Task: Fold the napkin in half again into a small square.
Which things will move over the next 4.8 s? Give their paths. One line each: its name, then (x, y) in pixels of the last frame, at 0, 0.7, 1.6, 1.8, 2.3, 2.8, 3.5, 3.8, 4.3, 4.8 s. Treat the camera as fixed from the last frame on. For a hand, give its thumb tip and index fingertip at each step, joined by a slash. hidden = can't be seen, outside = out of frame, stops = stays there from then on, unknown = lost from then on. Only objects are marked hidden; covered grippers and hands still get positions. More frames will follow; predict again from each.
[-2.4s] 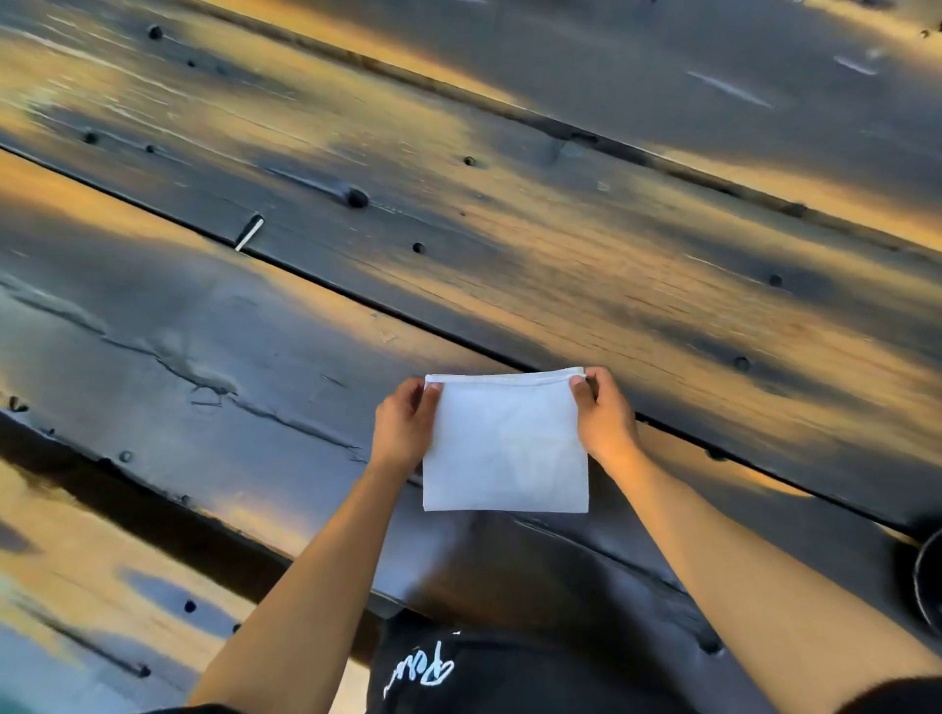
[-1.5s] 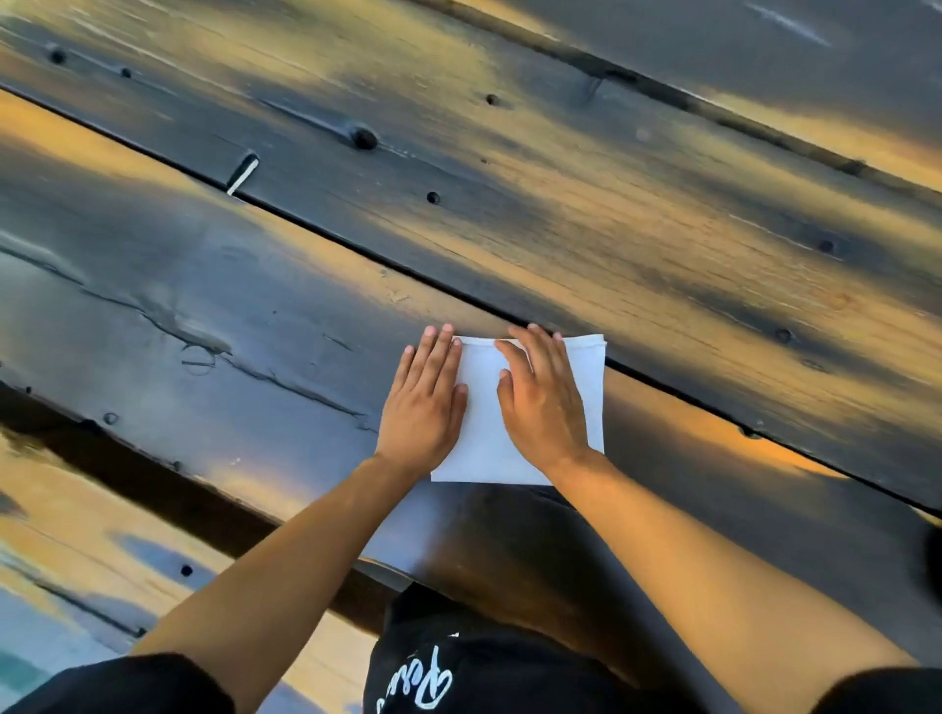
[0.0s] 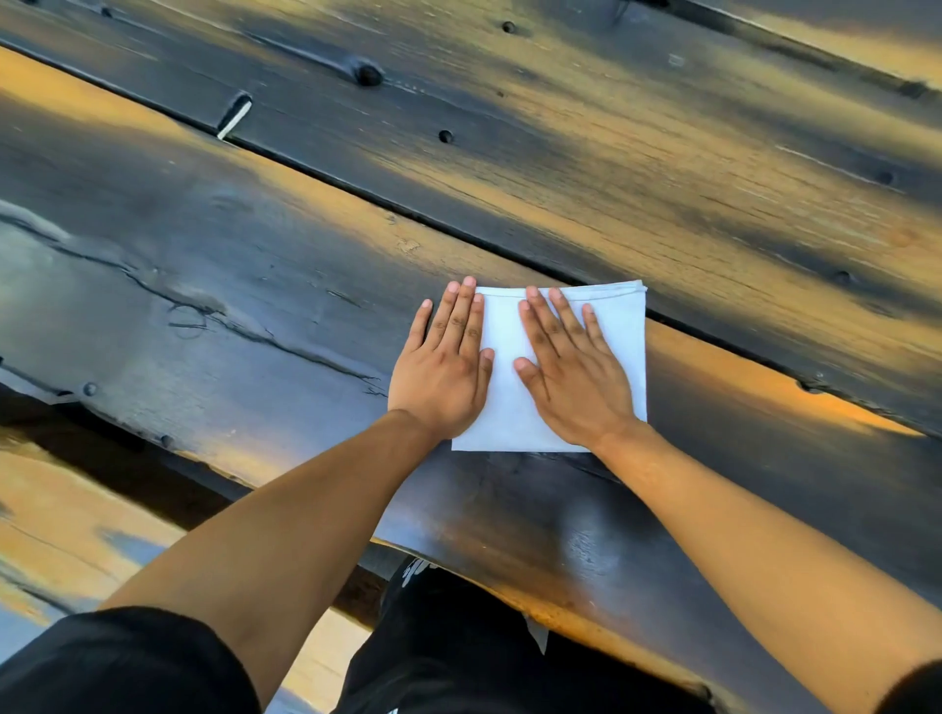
left hand: (485, 347)/(468, 294) (477, 403)/(466, 350) (479, 409)/(464, 354) (482, 411)/(464, 354) (481, 438)/(470, 399) (470, 445)/(464, 440) (454, 371)/(450, 372) (459, 319)/(454, 326) (463, 311)/(447, 327) (602, 381)/(597, 328)
right hand: (525, 357)/(535, 304) (492, 388)/(504, 335) (486, 403)/(497, 349) (557, 410)/(572, 353) (626, 442)/(632, 410) (635, 451)/(636, 441) (662, 380)/(657, 379) (654, 335)/(651, 333) (644, 329)/(656, 324) (627, 352)/(630, 312)

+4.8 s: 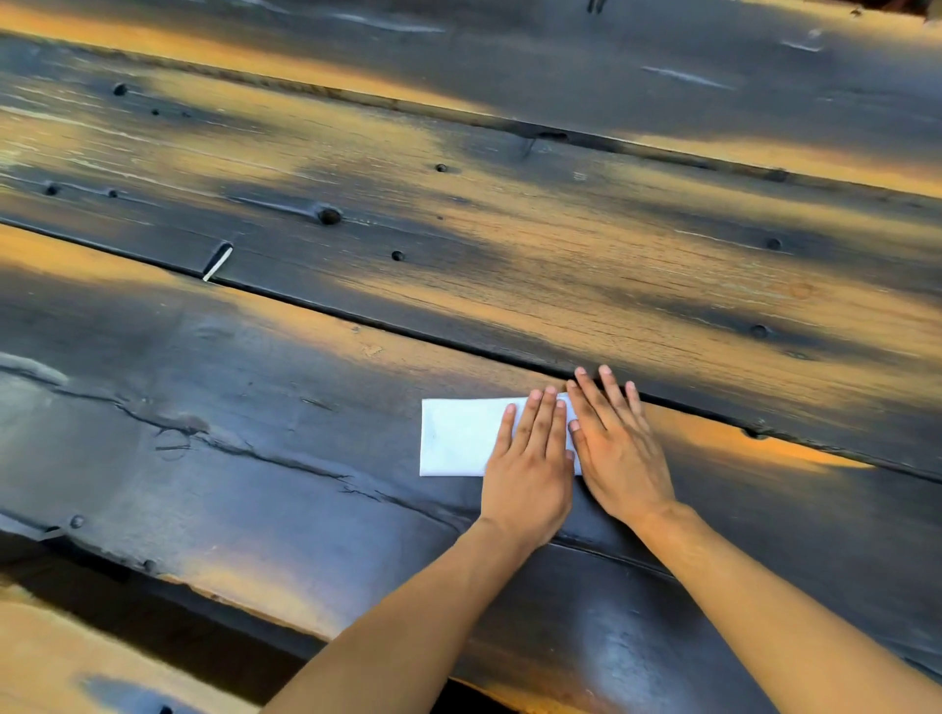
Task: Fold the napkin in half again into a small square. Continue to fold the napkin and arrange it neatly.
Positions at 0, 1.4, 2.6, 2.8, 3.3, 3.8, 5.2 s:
white cloth napkin: (503, 436) (520, 433) (547, 439) (545, 441) (548, 439) (547, 438) (554, 413)
left hand: (562, 452)/(550, 402) (472, 431)/(448, 377) (533, 518)/(530, 501) (518, 529)/(528, 512) (535, 539)/(538, 533) (539, 534)/(542, 494) (527, 378)/(508, 395)
right hand: (579, 422)/(577, 384) (575, 438)/(590, 391) (554, 541)/(553, 516) (571, 555)/(567, 519) (565, 560)/(566, 522) (574, 531)/(569, 510) (588, 389)/(593, 399)

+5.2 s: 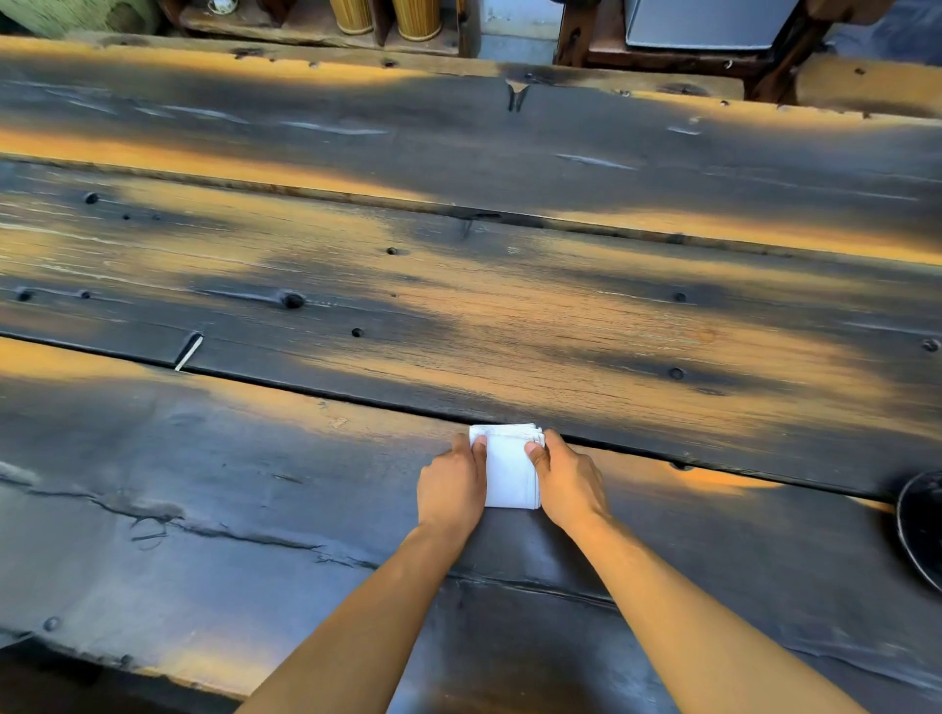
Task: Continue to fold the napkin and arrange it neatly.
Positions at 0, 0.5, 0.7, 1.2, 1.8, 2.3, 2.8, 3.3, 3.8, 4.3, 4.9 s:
left hand: (479, 437)/(465, 453) (483, 433)/(464, 442) (484, 445)/(465, 429) (499, 468)/(483, 426) (483, 472)/(481, 429) (393, 472)/(371, 439) (343, 477)/(313, 443) stops
right hand: (533, 442)/(540, 449) (533, 433)/(551, 449) (534, 437)/(550, 427) (516, 464)/(524, 419) (505, 461)/(518, 416) (515, 466)/(531, 414) (488, 452)/(505, 404) (486, 450)/(496, 400) (458, 451)/(478, 400) (421, 444)/(443, 397) (474, 436)/(500, 396)

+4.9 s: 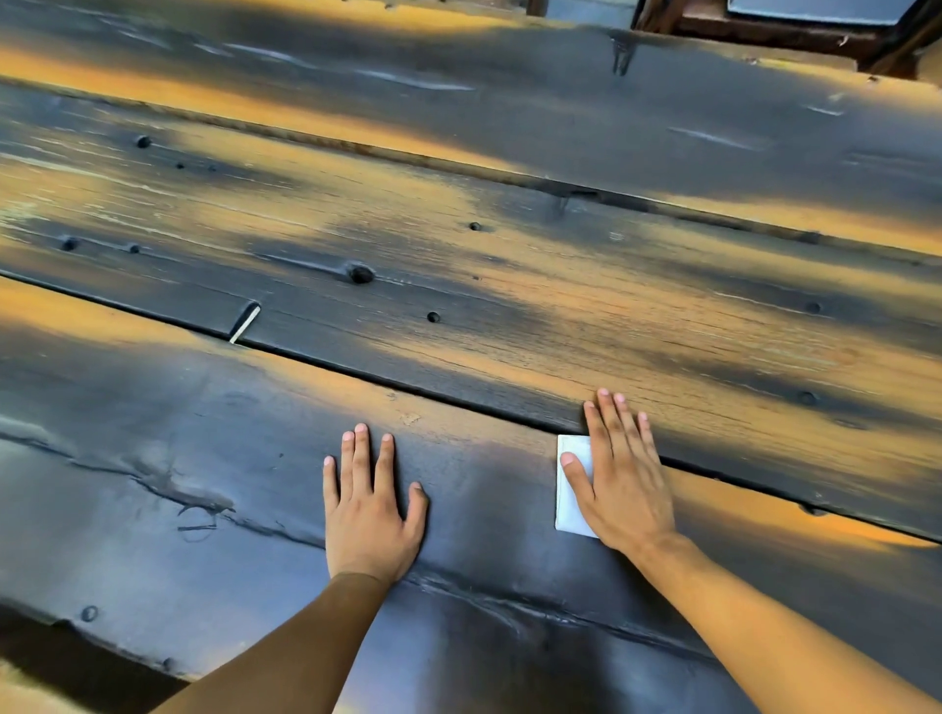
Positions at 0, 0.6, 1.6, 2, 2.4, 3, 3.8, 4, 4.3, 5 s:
white cloth napkin: (598, 486) (603, 488) (604, 485) (606, 485) (595, 487) (593, 488) (647, 599) (695, 643) outside outside
left hand: (412, 484)/(381, 439) (411, 485)/(381, 439) (411, 485)/(381, 440) (411, 484)/(381, 439) (422, 478)/(397, 457) (554, 477)/(520, 472) (603, 583)/(612, 586) (654, 630)/(664, 631) outside outside
right hand: (570, 451)/(596, 405) (544, 451)/(566, 402) (494, 452)/(522, 404) (509, 440)/(531, 398) (607, 485)/(643, 445) (621, 473)/(622, 483) (682, 598)/(671, 587) (739, 654)/(722, 634) outside outside

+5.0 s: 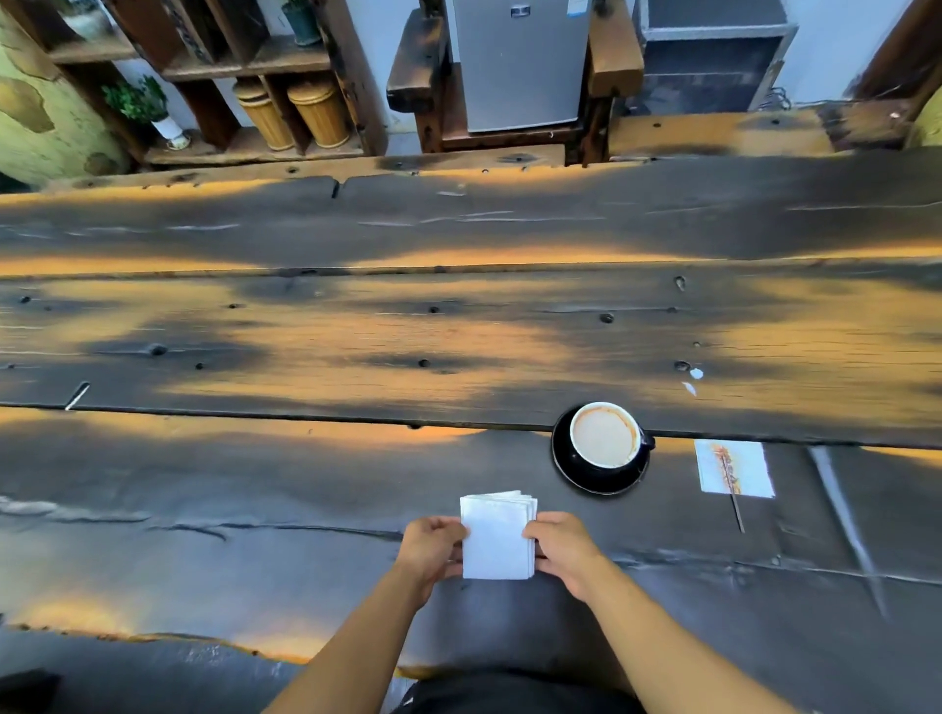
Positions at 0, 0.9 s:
white cloth napkin: (497, 536) (499, 436)
left hand: (464, 533)/(466, 533) (468, 436)/(471, 433)
right hand: (530, 538)/(518, 535) (514, 445)/(520, 438)

